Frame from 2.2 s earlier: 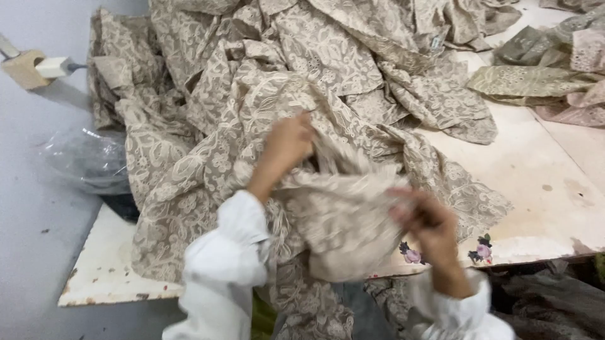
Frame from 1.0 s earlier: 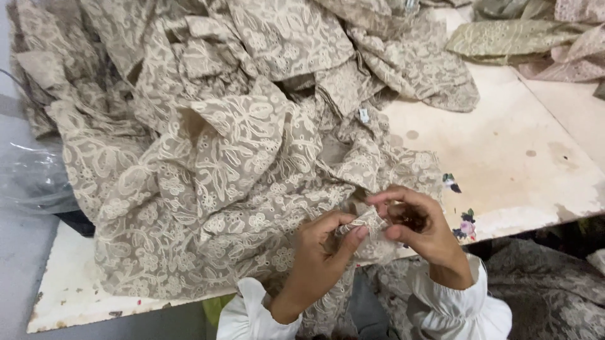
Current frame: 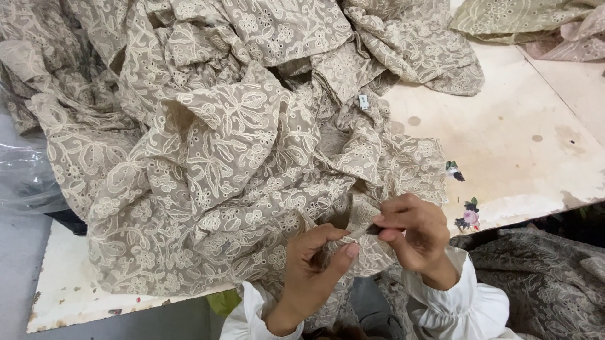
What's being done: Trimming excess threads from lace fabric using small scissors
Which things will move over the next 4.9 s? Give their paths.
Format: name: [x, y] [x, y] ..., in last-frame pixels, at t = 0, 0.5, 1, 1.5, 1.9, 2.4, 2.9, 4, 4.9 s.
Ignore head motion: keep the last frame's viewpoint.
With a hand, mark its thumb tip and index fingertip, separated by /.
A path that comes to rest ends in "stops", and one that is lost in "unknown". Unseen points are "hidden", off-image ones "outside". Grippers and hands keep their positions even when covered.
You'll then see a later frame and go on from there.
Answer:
small dark thread snips: [383, 229] [422, 219] [388, 235] [401, 235] [374, 232] [445, 251] [378, 232] [415, 233] [491, 195]
left hand: [357, 245]/[360, 242] [351, 249]/[356, 243] [350, 249]/[352, 237] [345, 239]/[348, 242] [349, 243]/[349, 245] [345, 247]/[351, 248] [348, 249]/[351, 246] [358, 251]/[354, 251] [286, 242]/[284, 257]
right hand: [382, 233]/[382, 224] [415, 207]/[404, 203] [389, 238]/[385, 232] [391, 251]/[404, 220] [369, 234]/[376, 227] [424, 261]/[417, 269] [373, 240]/[374, 226] [384, 228]/[392, 222] [452, 178]/[452, 192]

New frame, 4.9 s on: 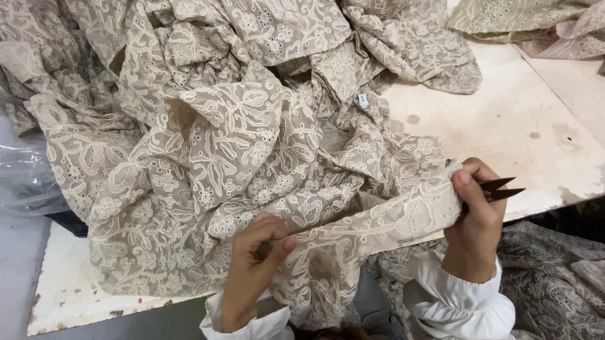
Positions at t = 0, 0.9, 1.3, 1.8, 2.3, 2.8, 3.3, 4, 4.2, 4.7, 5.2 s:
beige embroidered lace garment: [288, 208] [285, 211] [288, 209] [282, 206] [280, 205] [278, 210] stops
small dark thread snips: [495, 190] [458, 196] [443, 190] [426, 186] [387, 232] [423, 195] [386, 194] [396, 305] [375, 249] [356, 249] [355, 249]
left hand: [292, 239]/[290, 254] [311, 252]/[302, 207] [306, 226]/[310, 226] [330, 276]/[316, 224] [342, 268]/[327, 219] [315, 268]/[310, 230] [327, 261]/[309, 261] [331, 261]/[324, 245] stops
right hand: [457, 174]/[457, 188] [430, 200]/[419, 204] [414, 182]/[403, 193] [402, 190]/[394, 187] [345, 237]/[355, 184] [402, 210]/[396, 214] [358, 199]/[353, 166] [372, 322]/[360, 307] [368, 253]/[382, 234] [349, 256]/[351, 248] [348, 255]/[349, 249]

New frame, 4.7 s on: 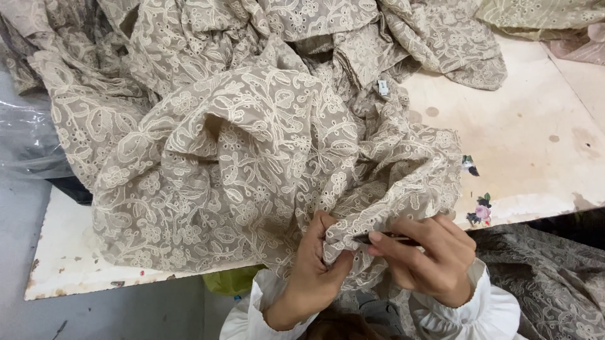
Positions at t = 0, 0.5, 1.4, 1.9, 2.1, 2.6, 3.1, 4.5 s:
beige embroidered lace garment: [295, 187] [295, 188] [296, 188] [294, 186] [294, 185] [295, 189] [296, 191] [301, 203]
small dark thread snips: [380, 238] [377, 238] [402, 225] [397, 224] [390, 229] [389, 255] [425, 302] [478, 239]
left hand: [350, 251]/[349, 231] [348, 250]/[347, 234] [349, 237]/[335, 236] [341, 239]/[326, 224] [342, 238]/[325, 224] [330, 229]/[324, 236] [319, 219]/[309, 197] [341, 264]/[338, 254]
right hand: [371, 244]/[376, 237] [369, 243]/[371, 238] [369, 222]/[368, 221] [394, 227]/[406, 215] [383, 236]/[388, 226] [381, 271]/[365, 244] [397, 300]/[384, 298] [447, 243]/[428, 250]

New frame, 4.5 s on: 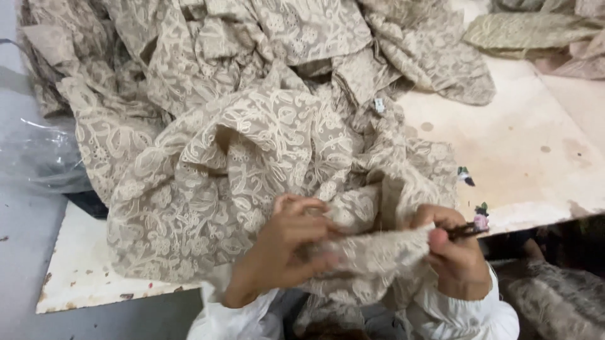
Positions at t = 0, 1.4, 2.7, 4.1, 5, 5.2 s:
beige embroidered lace garment: [302, 203] [318, 228] [297, 225] [314, 225] [314, 221] [309, 223]
small dark thread snips: [463, 230] [577, 214] [505, 264] [477, 201] [420, 216] [416, 225]
left hand: [340, 258]/[337, 251] [305, 232]/[299, 231] [335, 254]/[335, 247] [409, 269]/[418, 247] [384, 241]/[398, 203] [375, 243]/[379, 195]
right hand: [435, 235]/[420, 244] [533, 195]/[521, 203] [464, 208]/[462, 216] [438, 184]/[428, 191] [410, 222]/[407, 211] [402, 229]/[394, 209]

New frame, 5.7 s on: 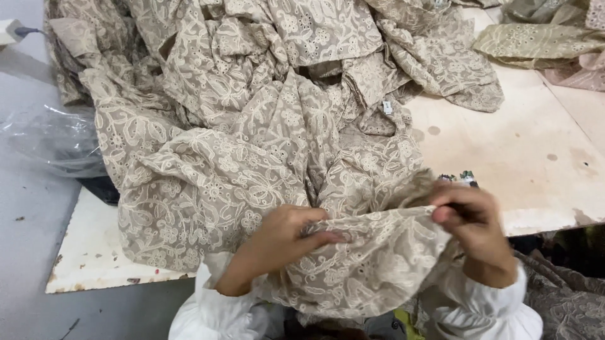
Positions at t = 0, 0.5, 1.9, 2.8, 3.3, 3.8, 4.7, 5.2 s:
beige embroidered lace garment: [321, 222] [317, 219] [313, 204] [313, 206] [314, 205] [310, 205] [344, 181] [313, 201]
small dark thread snips: [461, 210] [475, 191] [369, 222] [472, 180] [424, 194] [436, 199] [519, 112] [444, 215]
left hand: [341, 241]/[324, 247] [342, 245]/[324, 257] [351, 228]/[350, 224] [358, 230]/[351, 233] [368, 239]/[362, 239] [365, 235]/[358, 236] [269, 121]/[278, 116] [301, 249]/[281, 227]
right hand: [425, 217]/[420, 211] [440, 172]/[435, 160] [365, 230]/[379, 217] [448, 152]/[449, 163] [395, 177]/[393, 197] [399, 178]/[400, 168] [495, 108]/[488, 107] [423, 195]/[426, 188]

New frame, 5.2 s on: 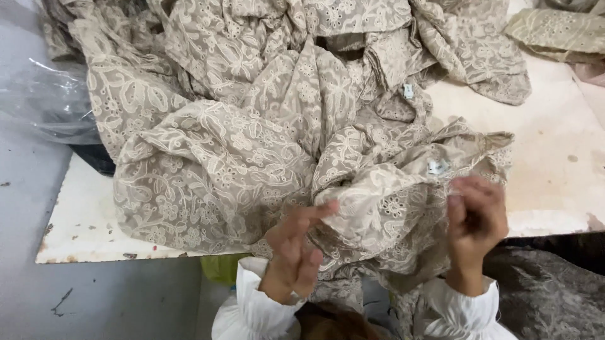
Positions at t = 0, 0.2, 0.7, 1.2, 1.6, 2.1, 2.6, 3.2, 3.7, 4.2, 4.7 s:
beige embroidered lace garment: [340, 194] [340, 194] [340, 207] [337, 207] [335, 207] [334, 207] [330, 208] [331, 205] [330, 204] [325, 203] [324, 203]
small dark thread snips: [473, 217] [417, 248] hidden hidden hidden hidden [385, 267] [397, 256] [394, 267] [370, 235] [378, 241]
left hand: [320, 245]/[305, 223] [334, 264]/[332, 241] [330, 237]/[336, 247] [280, 234]/[283, 242] [338, 248]/[358, 266] [338, 227]/[339, 216] [334, 259]/[363, 253] [334, 255]/[340, 268] [334, 262]/[345, 256] [326, 268]/[328, 260] [325, 277]/[333, 260]
right hand: [450, 194]/[455, 187] [388, 241]/[401, 233] [353, 243]/[361, 229] [396, 245]/[400, 250] [385, 254]/[385, 251] [378, 244]/[382, 234] [353, 240]/[360, 232] [367, 237]/[372, 238] [355, 259]/[364, 233] [368, 241]/[379, 226] [360, 242]/[365, 239]

